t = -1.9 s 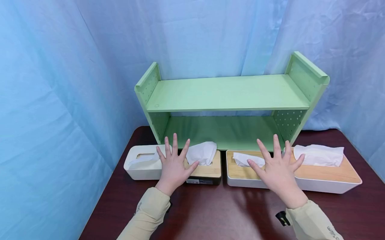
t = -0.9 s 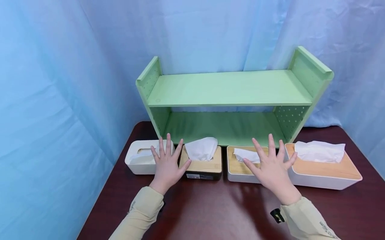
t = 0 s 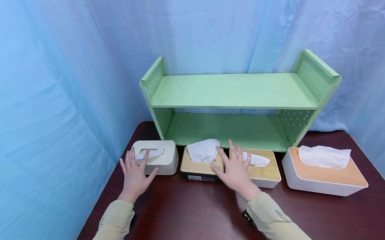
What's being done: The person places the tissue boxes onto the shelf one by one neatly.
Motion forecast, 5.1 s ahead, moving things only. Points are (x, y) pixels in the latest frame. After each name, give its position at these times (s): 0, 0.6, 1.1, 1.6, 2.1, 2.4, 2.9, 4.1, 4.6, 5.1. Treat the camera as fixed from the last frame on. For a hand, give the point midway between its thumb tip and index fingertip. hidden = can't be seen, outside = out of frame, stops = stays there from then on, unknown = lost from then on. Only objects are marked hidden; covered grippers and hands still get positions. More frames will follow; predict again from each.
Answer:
all-white tissue box: (154, 157) (154, 157) (154, 157) (151, 157) (151, 157) (152, 151) (170, 144) (194, 138) stops
left hand: (157, 159) (147, 164) (146, 163) (146, 162) (146, 162) (145, 159) (160, 153) (181, 143) (181, 139) (183, 149)
right hand: (217, 156) (187, 160) (172, 164) (170, 165) (169, 164) (170, 160) (190, 151) (211, 144) (211, 141) (211, 150)

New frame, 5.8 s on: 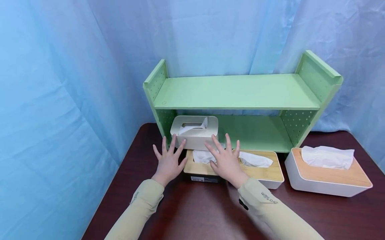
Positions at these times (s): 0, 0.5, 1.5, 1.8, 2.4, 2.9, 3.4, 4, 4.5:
all-white tissue box: (195, 132) (194, 127) (193, 125) stops
left hand: (189, 148) (191, 145) (190, 139) unknown
right hand: (210, 152) (209, 145) (208, 141) (207, 140) (209, 143) (214, 152) (220, 161) (219, 171) (218, 173)

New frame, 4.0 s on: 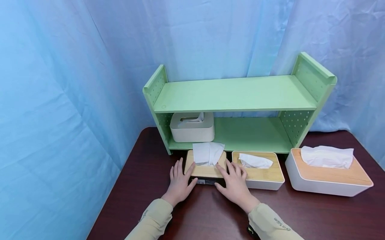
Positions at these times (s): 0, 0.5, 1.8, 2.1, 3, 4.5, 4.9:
black tissue box with wooden lid: (206, 167) (206, 167) (203, 164) (206, 161) (233, 152) (246, 147) (246, 144)
left hand: (199, 169) (199, 169) (195, 172) (198, 171) (221, 163) (235, 154) (235, 150)
right hand: (219, 173) (219, 175) (218, 171) (222, 170) (247, 166) (259, 157) (259, 153)

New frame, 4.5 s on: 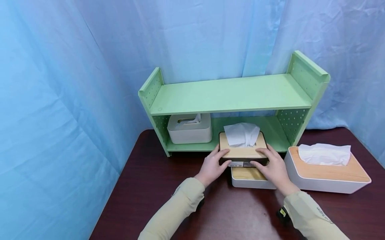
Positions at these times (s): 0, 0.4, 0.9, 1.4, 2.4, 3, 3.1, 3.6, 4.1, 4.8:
black tissue box with wooden lid: (243, 147) (244, 143) (244, 142) (245, 141) (245, 129) stops
left hand: (232, 154) (233, 150) (233, 153) (239, 166) (241, 152) (243, 147) unknown
right hand: (257, 157) (257, 152) (260, 153) (261, 162) (259, 151) (258, 147) (258, 147) (261, 153) (263, 162) (268, 171)

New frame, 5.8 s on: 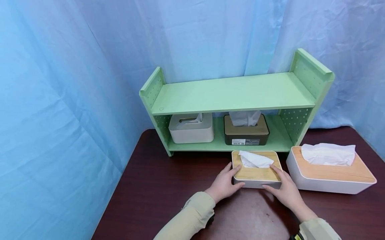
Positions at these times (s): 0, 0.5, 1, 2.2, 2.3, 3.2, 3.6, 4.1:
small white tissue box with wooden lid: (257, 169) (257, 168) (253, 167) (222, 141) (218, 138) (195, 117) (191, 118) (188, 113)
left hand: (245, 173) (245, 172) (240, 171) (205, 158) (201, 155) (180, 134) (178, 132) (175, 127)
right hand: (269, 175) (269, 174) (266, 174) (242, 154) (238, 150) (215, 128) (211, 127) (208, 122)

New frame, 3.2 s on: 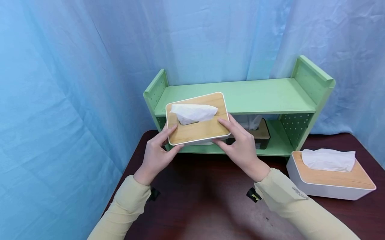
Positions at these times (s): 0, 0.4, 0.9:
small white tissue box with wooden lid: (198, 119) (194, 119) (191, 115)
left hand: (183, 136) (181, 133) (178, 128)
right hand: (218, 130) (214, 129) (210, 124)

